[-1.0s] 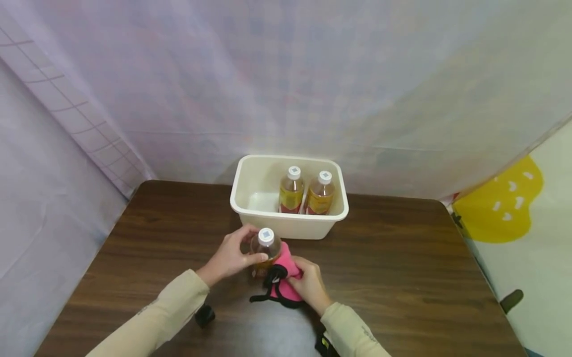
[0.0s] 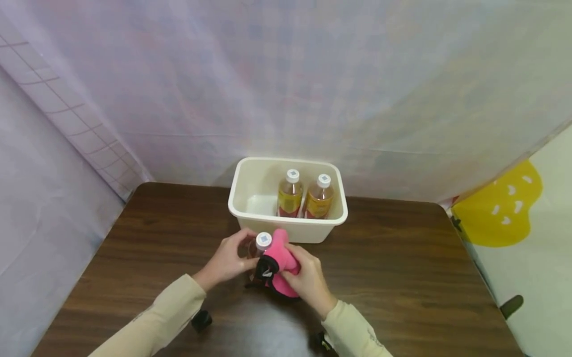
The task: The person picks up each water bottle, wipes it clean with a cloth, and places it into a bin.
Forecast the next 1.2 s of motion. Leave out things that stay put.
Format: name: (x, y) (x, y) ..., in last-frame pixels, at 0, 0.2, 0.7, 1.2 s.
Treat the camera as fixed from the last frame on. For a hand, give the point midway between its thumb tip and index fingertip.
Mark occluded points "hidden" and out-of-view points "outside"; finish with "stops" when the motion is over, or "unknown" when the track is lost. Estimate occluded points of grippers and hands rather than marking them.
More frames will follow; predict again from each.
pink cloth with black trim: (280, 264) (282, 266) (281, 281) (282, 269)
right hand: (288, 255) (289, 258) (289, 272) (290, 259)

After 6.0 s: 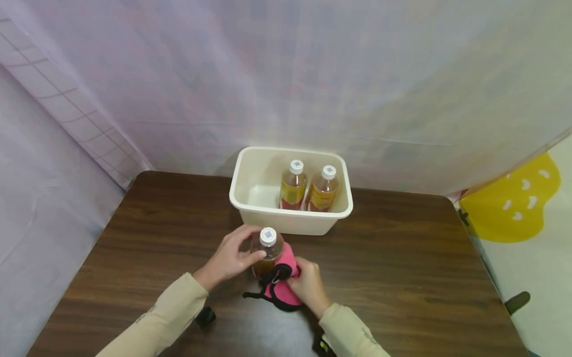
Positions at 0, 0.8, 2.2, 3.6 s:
pink cloth with black trim: (284, 277) (285, 259) (285, 279) (285, 279)
right hand: (295, 269) (294, 252) (296, 269) (294, 269)

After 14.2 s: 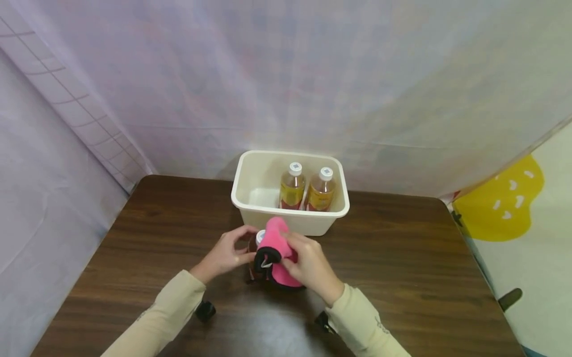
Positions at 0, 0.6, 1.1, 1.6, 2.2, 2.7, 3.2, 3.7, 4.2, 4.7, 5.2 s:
pink cloth with black trim: (278, 253) (281, 265) (282, 275) (282, 259) (279, 256) (283, 274) (284, 271) (282, 259) (331, 265) (373, 273) (373, 284)
right hand: (289, 249) (292, 264) (294, 269) (290, 253) (288, 252) (294, 267) (295, 263) (291, 251) (341, 257) (377, 263) (378, 275)

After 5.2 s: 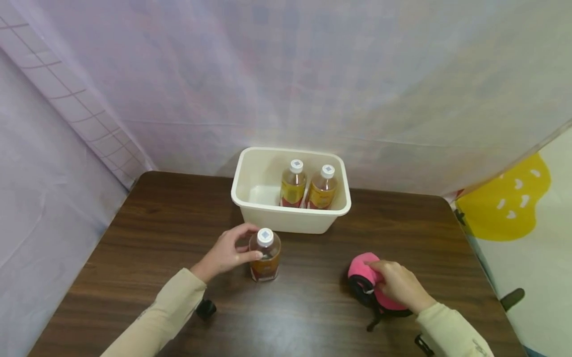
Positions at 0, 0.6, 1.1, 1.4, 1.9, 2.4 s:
right hand: (379, 274) (370, 275) (369, 272) (370, 272) (368, 228) (348, 210)

